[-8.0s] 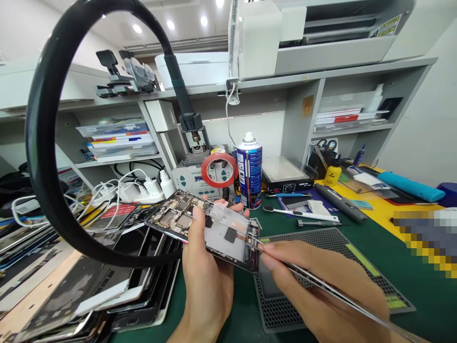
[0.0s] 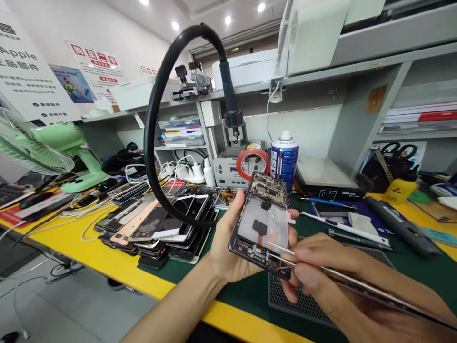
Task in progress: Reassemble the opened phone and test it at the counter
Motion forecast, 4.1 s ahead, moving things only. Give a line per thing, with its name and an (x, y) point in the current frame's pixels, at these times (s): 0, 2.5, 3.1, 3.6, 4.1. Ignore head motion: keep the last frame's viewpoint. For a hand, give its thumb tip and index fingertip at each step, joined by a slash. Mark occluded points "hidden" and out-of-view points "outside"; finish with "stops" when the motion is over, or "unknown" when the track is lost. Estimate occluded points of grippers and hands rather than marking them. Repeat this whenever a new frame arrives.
opened phone with exposed circuit board: (263, 219) (254, 205) (258, 206) (261, 208) (262, 206)
metal tweezers: (350, 283) (312, 285) (310, 291) (309, 289) hidden
left hand: (238, 191)/(301, 214) (234, 195)/(283, 202) (236, 195)/(283, 210) (239, 195)/(288, 214) (239, 196)/(289, 208)
right hand: (297, 266)/(295, 263) (296, 276)/(276, 272) (291, 274)/(277, 272) (296, 275)/(281, 275) unknown

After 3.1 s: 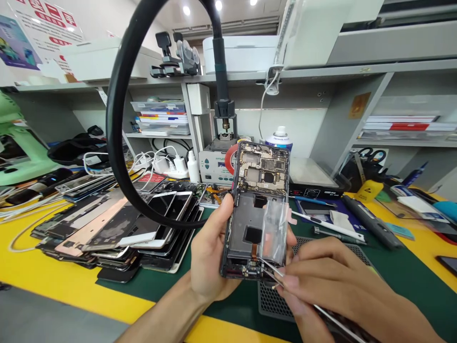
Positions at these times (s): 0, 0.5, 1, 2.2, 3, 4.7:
opened phone with exposed circuit board: (257, 208) (259, 210) (261, 208) (268, 226) (268, 228) (266, 221)
metal tweezers: (318, 308) (317, 306) hidden (335, 294) (337, 292) hidden
left hand: (229, 195)/(288, 214) (232, 194)/(292, 218) (233, 195)/(294, 211) (248, 199)/(301, 218) (250, 201)/(301, 227) (244, 197)/(295, 211)

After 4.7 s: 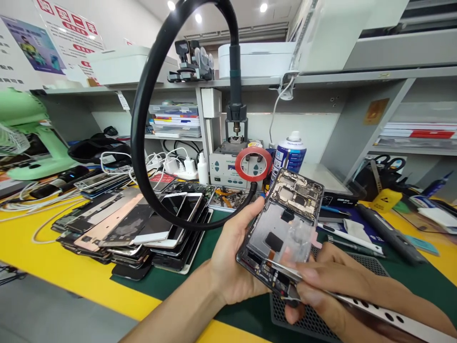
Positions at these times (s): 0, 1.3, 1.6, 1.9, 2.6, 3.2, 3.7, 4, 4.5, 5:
opened phone with exposed circuit board: (283, 227) (272, 213) (273, 216) (277, 216) (270, 213) (269, 214) (273, 214) (276, 215) (281, 214) (282, 216)
metal tweezers: hidden (351, 286) (353, 283) (355, 283) (361, 278) (346, 264) (336, 259) (336, 259) (333, 256) (331, 255)
left hand: (259, 201)/(314, 218) (255, 198)/(312, 229) (260, 200)/(317, 223) (261, 203)/(319, 230) (252, 198)/(306, 227) (254, 196)/(299, 214) (254, 201)/(299, 228) (257, 204)/(315, 240) (257, 211)/(319, 239) (254, 212)/(319, 248)

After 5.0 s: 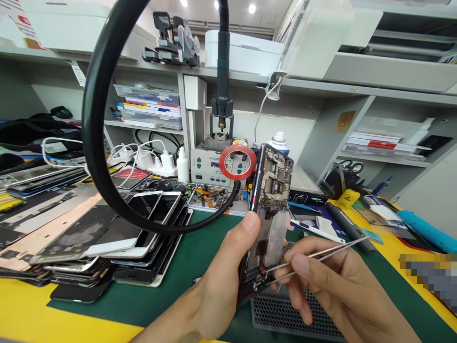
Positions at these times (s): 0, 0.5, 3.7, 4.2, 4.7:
opened phone with exposed circuit board: (268, 218) (264, 218) (257, 210) stops
metal tweezers: (316, 256) (316, 256) hidden (353, 273) (396, 250)
left hand: (240, 214)/(303, 250) (244, 208)/(303, 247) (228, 191)/(290, 229) (226, 194)/(290, 222) (226, 191)/(289, 224)

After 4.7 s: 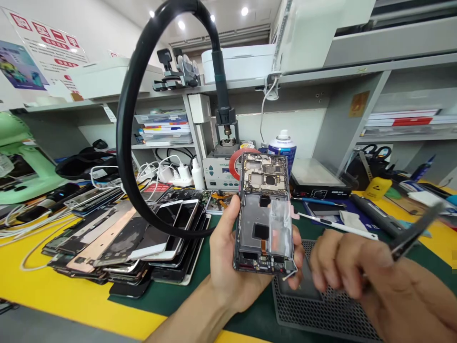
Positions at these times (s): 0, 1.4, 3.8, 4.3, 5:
opened phone with exposed circuit board: (264, 212) (255, 209) (266, 231) (267, 228) (268, 228)
metal tweezers: (407, 240) (305, 319) hidden hidden hidden
left hand: (234, 196)/(296, 221) (233, 197)/(277, 208) (295, 257)/(294, 212) (287, 252)/(282, 208) (294, 254)/(287, 209)
right hand: (360, 244)/(345, 293) (300, 287)/(276, 263) (333, 240)/(364, 258) (329, 251)/(360, 260) (328, 252)/(353, 258)

